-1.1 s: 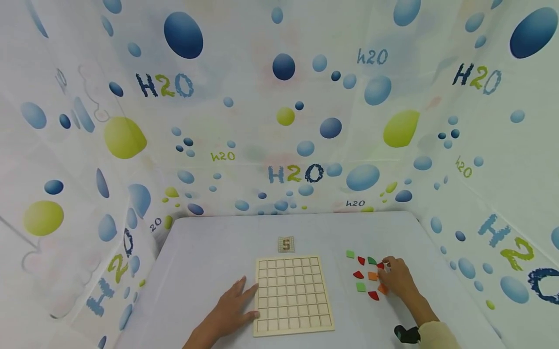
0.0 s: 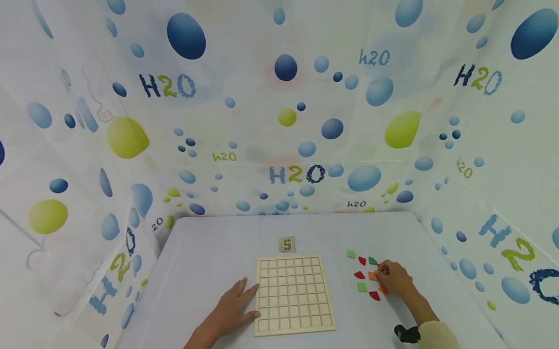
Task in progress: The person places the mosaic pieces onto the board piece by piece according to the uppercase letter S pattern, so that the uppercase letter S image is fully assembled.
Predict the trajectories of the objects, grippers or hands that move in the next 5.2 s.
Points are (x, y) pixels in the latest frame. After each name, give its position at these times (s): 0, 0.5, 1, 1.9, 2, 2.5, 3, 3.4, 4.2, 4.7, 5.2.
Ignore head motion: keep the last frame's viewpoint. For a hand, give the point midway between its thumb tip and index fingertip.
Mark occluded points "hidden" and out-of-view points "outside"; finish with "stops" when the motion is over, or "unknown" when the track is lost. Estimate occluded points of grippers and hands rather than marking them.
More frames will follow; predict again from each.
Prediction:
red quarter-circle tile: (362, 260) (362, 260) (362, 263) (359, 261) (360, 261) (359, 260) (337, 258) (312, 264) (299, 269) stops
right hand: (371, 272) (359, 263) (356, 265) (356, 265) (355, 264) (352, 263) (331, 261) (303, 266) (291, 272) (307, 261) (345, 253)

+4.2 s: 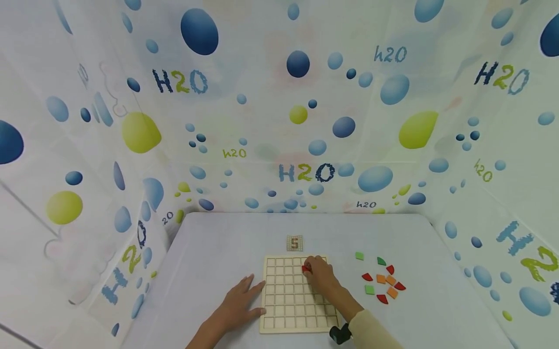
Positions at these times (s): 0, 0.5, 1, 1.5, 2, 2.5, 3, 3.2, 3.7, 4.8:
light green square tile: (359, 255) (359, 255) (360, 255) (359, 256) (353, 257) (314, 260) (299, 268) stops
right hand: (297, 271) (314, 260) (353, 254) (351, 257) (345, 258) (307, 260) (291, 269) (290, 271) (290, 273) (357, 277)

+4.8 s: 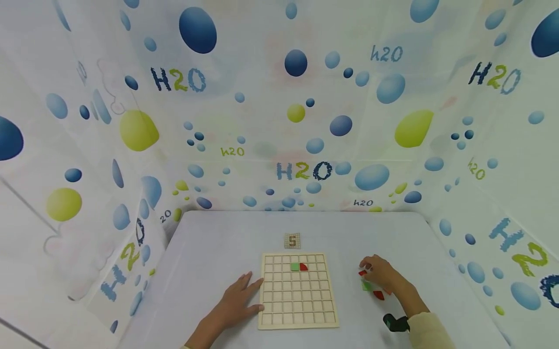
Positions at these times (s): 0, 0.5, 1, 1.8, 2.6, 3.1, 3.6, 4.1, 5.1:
red quarter-circle tile: (362, 272) (354, 274) (351, 275) (339, 267) (289, 263) (285, 267) stops
right hand: (353, 273) (349, 275) (345, 276) (332, 269) (282, 264) (279, 268) (278, 270) (280, 270) (349, 279)

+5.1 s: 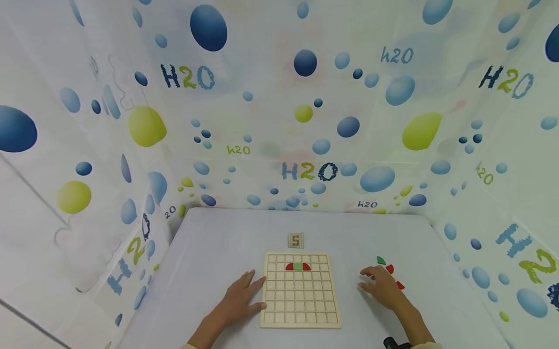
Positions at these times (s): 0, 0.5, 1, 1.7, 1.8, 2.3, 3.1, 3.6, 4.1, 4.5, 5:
light green square tile: (369, 288) (369, 288) (368, 287) (313, 269) (304, 268) (291, 274) stops
dark green quarter-circle tile: (381, 260) (381, 260) (381, 260) (381, 260) (381, 260) (381, 260) (381, 260) (381, 260) (370, 261) (361, 263) (350, 264)
right hand: (352, 280) (360, 290) (359, 289) (304, 271) (296, 270) (281, 278) (284, 275) (337, 254) (369, 260) (354, 260) (343, 267)

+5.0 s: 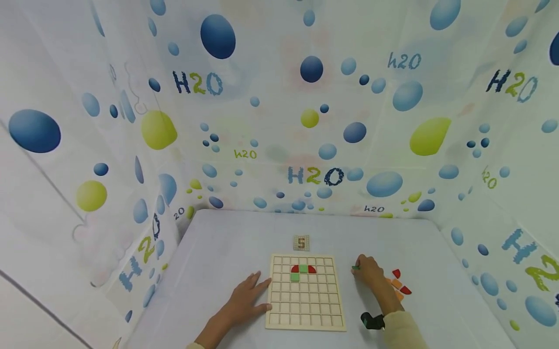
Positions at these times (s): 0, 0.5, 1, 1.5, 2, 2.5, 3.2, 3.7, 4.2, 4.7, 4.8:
dark green quarter-circle tile: (355, 268) (352, 269) (348, 271) (329, 269) (297, 282) (292, 287) stops
right hand: (348, 270) (343, 270) (340, 272) (320, 271) (288, 288) (284, 292) (284, 291) (288, 290) (334, 277) (387, 289) (388, 289)

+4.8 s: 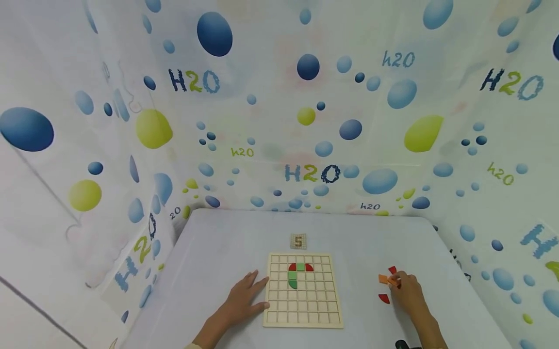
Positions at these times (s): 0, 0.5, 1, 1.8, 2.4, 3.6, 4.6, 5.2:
orange square tile: (394, 292) (395, 292) (397, 297) (347, 277) (302, 285) stops
right hand: (385, 282) (385, 294) (391, 298) (339, 278) (294, 285) (292, 291) (351, 268) (382, 271)

